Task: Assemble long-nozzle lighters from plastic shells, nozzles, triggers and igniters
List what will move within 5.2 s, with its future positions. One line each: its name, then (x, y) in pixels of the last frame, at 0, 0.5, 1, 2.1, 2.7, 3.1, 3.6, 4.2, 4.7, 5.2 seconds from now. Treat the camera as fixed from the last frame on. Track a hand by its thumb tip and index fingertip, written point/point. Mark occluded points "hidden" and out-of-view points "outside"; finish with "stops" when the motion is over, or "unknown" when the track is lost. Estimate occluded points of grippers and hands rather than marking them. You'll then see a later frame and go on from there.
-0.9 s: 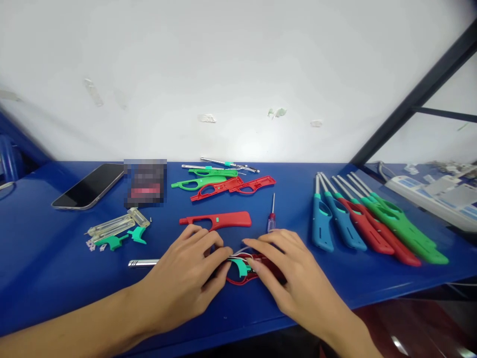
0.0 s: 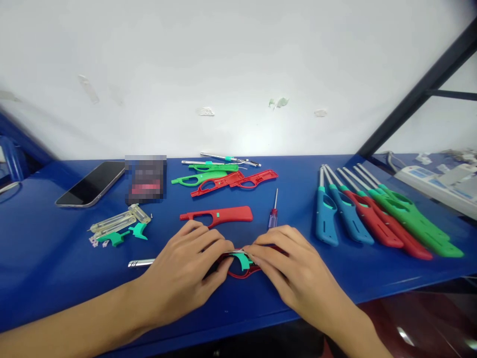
open red lighter shell with green trigger: (247, 266) (247, 266) (247, 268) (248, 268) (250, 267) (255, 266) stops
silver nozzle tube with green collar: (148, 263) (150, 259) (155, 252) (155, 254) (156, 255) (165, 254) stops
left hand: (230, 252)/(234, 254) (230, 253)/(232, 258) (230, 255)/(234, 260) (232, 256)/(234, 261) (224, 254)/(236, 259) (243, 283)/(253, 269) (244, 283)/(252, 276) (235, 283)/(251, 271) (237, 281)/(255, 273) (235, 282)/(254, 273)
right hand: (258, 257)/(243, 251) (256, 256)/(244, 249) (257, 257)/(247, 255) (251, 259)/(251, 260) (266, 275)/(256, 258) (267, 276)/(256, 259) (265, 274)/(261, 261) (267, 272)/(256, 264) (262, 262)/(252, 249) (264, 252)/(253, 249)

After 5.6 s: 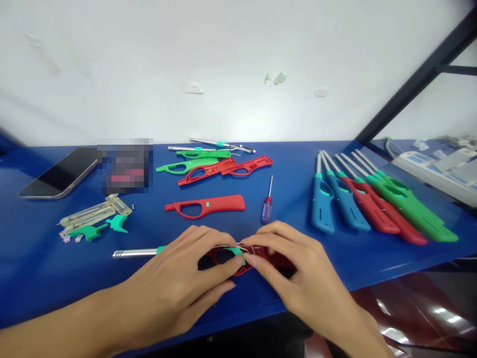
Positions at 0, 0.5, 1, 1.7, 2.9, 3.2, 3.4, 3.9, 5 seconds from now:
silver nozzle tube with green collar: (145, 253) (144, 253) (143, 256) (144, 256) (133, 257) (133, 258) (134, 258) (129, 263) (193, 254)
left hand: (226, 276)/(246, 266) (226, 277)/(245, 267) (225, 275)/(244, 266) (227, 277)/(245, 268) (216, 246)/(231, 249) (214, 249)/(232, 251) (214, 249)/(233, 251) (220, 250)/(229, 253) (193, 254)/(207, 249)
right hand: (249, 252)/(240, 249) (250, 253)/(242, 250) (248, 255)/(247, 255) (249, 254)/(246, 252) (249, 254)/(246, 252) (248, 255)/(245, 252) (248, 254)/(245, 252) (248, 256)/(245, 258) (249, 258)/(247, 253)

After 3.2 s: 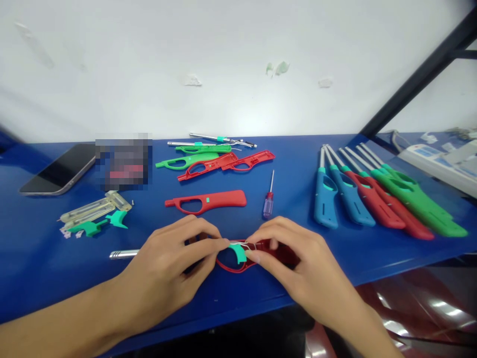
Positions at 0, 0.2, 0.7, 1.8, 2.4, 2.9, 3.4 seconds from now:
silver nozzle tube with green collar: (132, 254) (132, 253) (128, 259) (193, 250) (172, 253) (166, 249) (113, 260)
left hand: (215, 244)/(233, 246) (214, 245)/(233, 246) (220, 246)/(229, 249) (193, 249)/(207, 245) (191, 253)/(206, 257) (195, 252)/(208, 253) (181, 245)/(222, 249)
right hand: (249, 251)/(246, 248) (249, 249)/(246, 248) (248, 252)/(246, 254) (250, 253)/(248, 248) (250, 253)/(247, 249) (254, 255)/(234, 249) (250, 253)/(239, 252)

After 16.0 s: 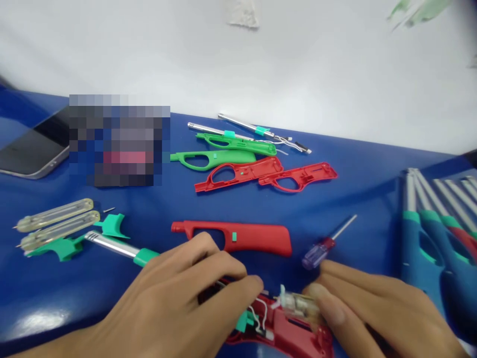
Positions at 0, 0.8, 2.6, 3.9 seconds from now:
open red lighter shell with green trigger: (268, 323) (268, 325) hidden (269, 339)
clear plastic fuel tank: hidden (297, 303) (296, 314) (292, 314)

